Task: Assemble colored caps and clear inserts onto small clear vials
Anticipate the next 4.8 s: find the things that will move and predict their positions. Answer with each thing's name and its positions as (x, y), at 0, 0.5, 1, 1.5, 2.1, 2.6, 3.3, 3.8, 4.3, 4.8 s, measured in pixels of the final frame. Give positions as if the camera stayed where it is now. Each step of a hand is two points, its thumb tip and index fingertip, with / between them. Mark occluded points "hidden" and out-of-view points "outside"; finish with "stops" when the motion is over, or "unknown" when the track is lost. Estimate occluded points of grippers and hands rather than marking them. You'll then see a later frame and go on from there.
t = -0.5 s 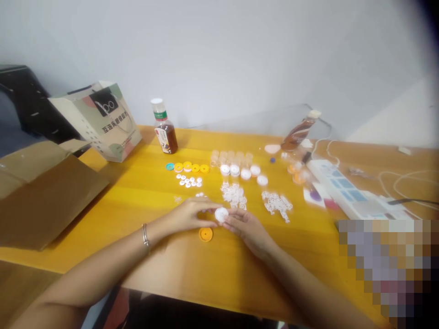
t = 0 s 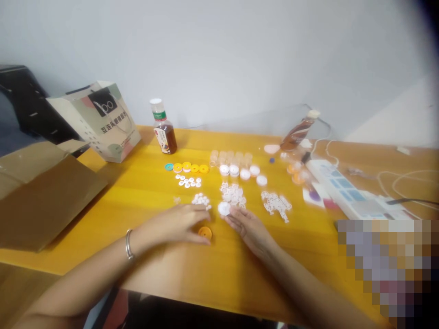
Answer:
orange cap: (205, 234) (213, 211) (216, 208) (217, 211) (220, 211) (220, 212) (217, 215) (217, 228) (218, 235) (219, 237)
left hand: (210, 241)/(211, 225) (211, 219)/(215, 204) (214, 215)/(216, 206) (219, 219)/(218, 210) (219, 219)/(221, 206) (219, 220)/(221, 207) (221, 225)/(221, 209) (217, 235)/(221, 226) (217, 242)/(222, 233) (226, 265)/(226, 230)
right hand: (231, 209)/(230, 208) (231, 211)/(229, 210) (230, 213)/(226, 210) (226, 215)/(223, 212) (226, 216)/(224, 211) (226, 217)/(223, 212) (225, 217)/(224, 214) (252, 202)/(257, 205) (266, 206)/(271, 207) (267, 205)/(268, 210)

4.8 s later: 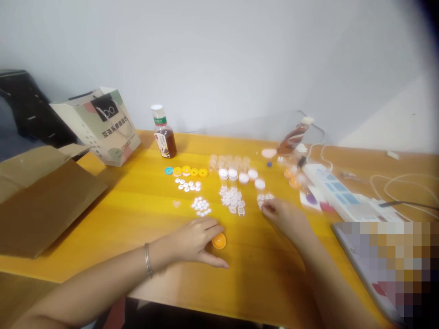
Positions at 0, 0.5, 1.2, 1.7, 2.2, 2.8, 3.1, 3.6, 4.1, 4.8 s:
clear plastic insert frame: hidden (251, 204) (231, 209) (230, 211) (224, 210) (223, 213) (223, 213) (223, 216) stops
small white patterned insert: hidden hidden hidden (223, 198) (219, 207) (222, 212) (222, 211) (222, 214) stops
left hand: (226, 269)/(226, 234) (200, 199)/(203, 198) (221, 202)/(225, 201) (223, 200)/(220, 202) (218, 208)/(221, 198) (220, 213)/(223, 208) (220, 213)/(225, 207) (221, 213)/(224, 211) (220, 212)/(222, 212) (218, 198)/(222, 195)
right hand: (265, 209)/(266, 213) (254, 201)/(256, 205) (234, 210)/(236, 206) (233, 210)/(235, 207) (225, 218)/(227, 210) (223, 221)/(224, 212) (223, 221)/(223, 212) (226, 216)/(226, 216) (225, 218)/(224, 218) (224, 222)/(223, 219)

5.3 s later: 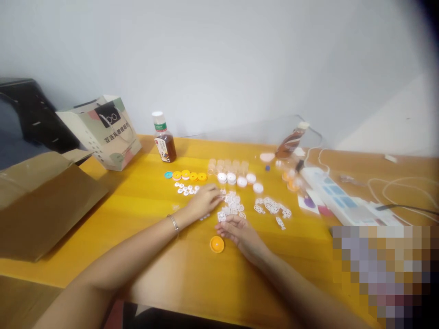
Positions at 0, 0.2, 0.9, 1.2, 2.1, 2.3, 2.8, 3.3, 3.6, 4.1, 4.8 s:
orange cap: (217, 244) (217, 244) (217, 244) (217, 244) (217, 244) (217, 244) (217, 244) (217, 241) (217, 240) (219, 239) (218, 230)
clear plastic insert frame: (222, 218) (224, 215) (223, 214) (223, 214) (223, 216) (222, 215) (222, 217) (218, 231) (218, 234) (219, 230) (220, 224)
small white patterned insert: (222, 217) (224, 214) (223, 213) (223, 214) (223, 215) (222, 214) (220, 222) (218, 230) (218, 233) (219, 229) (220, 223)
small white patterned insert: (223, 193) (218, 203) (215, 211) (219, 212) (221, 214) (221, 213) (220, 215) (217, 230) (217, 233) (218, 229) (219, 224)
left hand: (223, 198)/(223, 199) (218, 203)/(218, 200) (216, 212)/(217, 206) (219, 214)/(221, 208) (220, 218)/(223, 210) (220, 217)/(222, 210) (221, 216)/(219, 213) (218, 231)/(222, 229) (217, 236)/(220, 237) (218, 240)/(218, 243) (209, 173)/(207, 167)
right hand: (223, 223)/(225, 223) (225, 222)/(227, 222) (224, 222)/(226, 222) (222, 222)/(223, 222) (222, 223)/(223, 224) (223, 220)/(223, 223) (223, 219)/(221, 225) (217, 247)/(221, 240) (217, 245)/(220, 239) (218, 245)/(220, 239) (215, 237)/(216, 227)

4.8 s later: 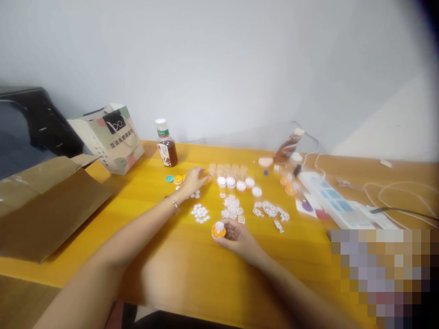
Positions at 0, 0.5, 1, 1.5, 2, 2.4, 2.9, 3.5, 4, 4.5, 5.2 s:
small clear vial: (211, 173) (211, 175) (212, 210) (218, 218) stops
left hand: (209, 177)/(207, 172) (212, 178)/(211, 175) (213, 213)/(213, 204) (218, 221)/(218, 213) (214, 219)/(220, 212) (218, 221)/(217, 216) (216, 222)/(222, 213) (214, 223)/(220, 211) (213, 221)/(219, 204) (214, 222)/(218, 214) (213, 223)/(222, 212)
right hand: (215, 239)/(216, 230) (220, 231)/(217, 224) stops

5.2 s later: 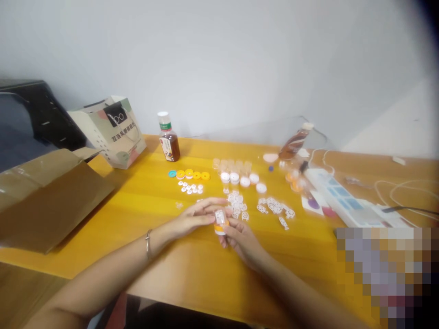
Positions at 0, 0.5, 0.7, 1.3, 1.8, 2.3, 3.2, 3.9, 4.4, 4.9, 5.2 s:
orange cap: (222, 227) (220, 226) (219, 228) (219, 222) (220, 219) (223, 226) (233, 207) (272, 199) (298, 193) stops
clear plastic insert frame: (221, 218) (221, 218) (219, 220) (219, 214) (220, 211) (223, 217) (242, 208) hidden hidden hidden hidden
small clear vial: (221, 216) (221, 216) (219, 218) (219, 212) (220, 209) (223, 215) (243, 208) hidden hidden hidden hidden
left hand: (217, 219)/(226, 207) (216, 215)/(225, 208) (219, 219)/(222, 214) (219, 222)/(229, 220) (223, 220)/(223, 223) (222, 226)/(225, 230) (226, 242)/(231, 211) (226, 292)/(245, 257) (220, 285)/(240, 257) (215, 264)/(231, 243) (184, 189)/(186, 185)
right hand: (221, 226)/(220, 232) (220, 226)/(219, 231) (219, 229)/(219, 234) (224, 225)/(219, 233) (220, 224)/(217, 227) (229, 229)/(221, 232) (236, 211)/(234, 211) unknown

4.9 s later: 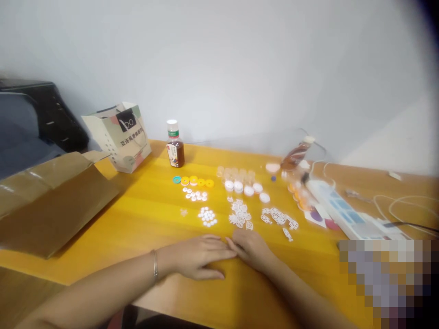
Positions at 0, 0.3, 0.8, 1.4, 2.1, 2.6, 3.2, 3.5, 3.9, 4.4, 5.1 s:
small white disc: (185, 190) (186, 191) (207, 214) (222, 236) (222, 236) hidden hidden hidden hidden hidden hidden
teal cap: (176, 180) (176, 180) (176, 180) (176, 180) (196, 191) (221, 236) stops
left hand: (222, 276)/(238, 254) (190, 196)/(191, 192) (207, 213)/(207, 214) (216, 222)/(217, 218) (196, 197)/(196, 183) (224, 246)/(229, 225) (181, 208)/(181, 209) (180, 208)/(181, 210) (180, 208)/(181, 210) (186, 211)/(185, 212) (222, 227)/(220, 228)
right hand: (229, 239)/(234, 251) (229, 237)/(239, 251) (229, 236)/(241, 249) (231, 235)/(242, 245) (232, 233)/(246, 242) (234, 227)/(248, 239) (234, 228)/(249, 238) (230, 235)/(233, 235) (230, 235)/(230, 236) (229, 233)/(229, 236) (224, 227)/(224, 229)

